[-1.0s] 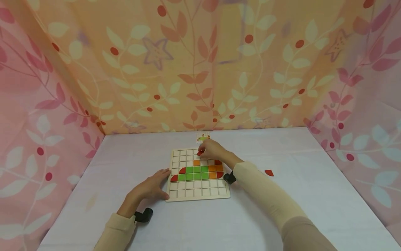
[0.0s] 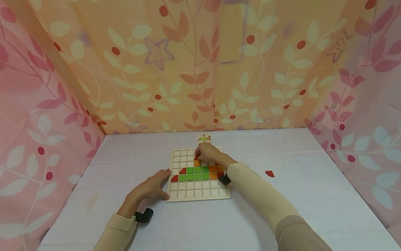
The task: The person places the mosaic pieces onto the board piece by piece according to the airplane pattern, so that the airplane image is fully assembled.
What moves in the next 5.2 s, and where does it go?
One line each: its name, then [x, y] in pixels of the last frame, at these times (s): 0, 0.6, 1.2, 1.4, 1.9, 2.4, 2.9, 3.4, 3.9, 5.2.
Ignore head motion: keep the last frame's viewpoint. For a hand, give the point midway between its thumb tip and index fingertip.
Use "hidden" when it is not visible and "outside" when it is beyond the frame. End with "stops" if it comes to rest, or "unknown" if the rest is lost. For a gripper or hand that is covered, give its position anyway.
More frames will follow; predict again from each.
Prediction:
orange square mosaic piece: [251, 190] [251, 190] [251, 190] [251, 190] [251, 190] [251, 190] [251, 190] [250, 189] [248, 189] [221, 179]
right hand: [195, 159] [195, 155] [214, 157] [222, 160] [237, 173] [246, 188] [251, 193] [249, 192] [247, 192] [220, 182]

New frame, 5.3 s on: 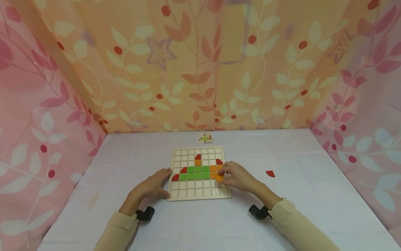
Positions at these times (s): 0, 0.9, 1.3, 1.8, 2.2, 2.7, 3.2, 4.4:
orange square mosaic piece: [219, 178] [200, 182] stops
right hand: [218, 181] [198, 185] [197, 185] [197, 186] [199, 185] [213, 178] [236, 170] [268, 177]

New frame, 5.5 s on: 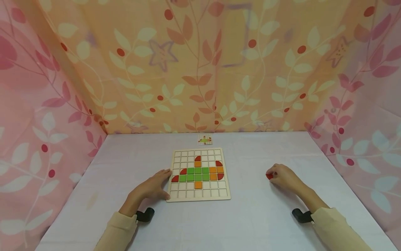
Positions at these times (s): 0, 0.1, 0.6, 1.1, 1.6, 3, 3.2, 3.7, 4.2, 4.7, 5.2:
red quarter-circle mosaic piece: [270, 176] [270, 176] [271, 176] [270, 176] [258, 175] [211, 179] [205, 181] [199, 185] [197, 190] stops
right hand: [269, 180] [270, 179] [270, 180] [270, 180] [258, 178] [208, 183] [203, 185] [197, 188] [196, 194] stops

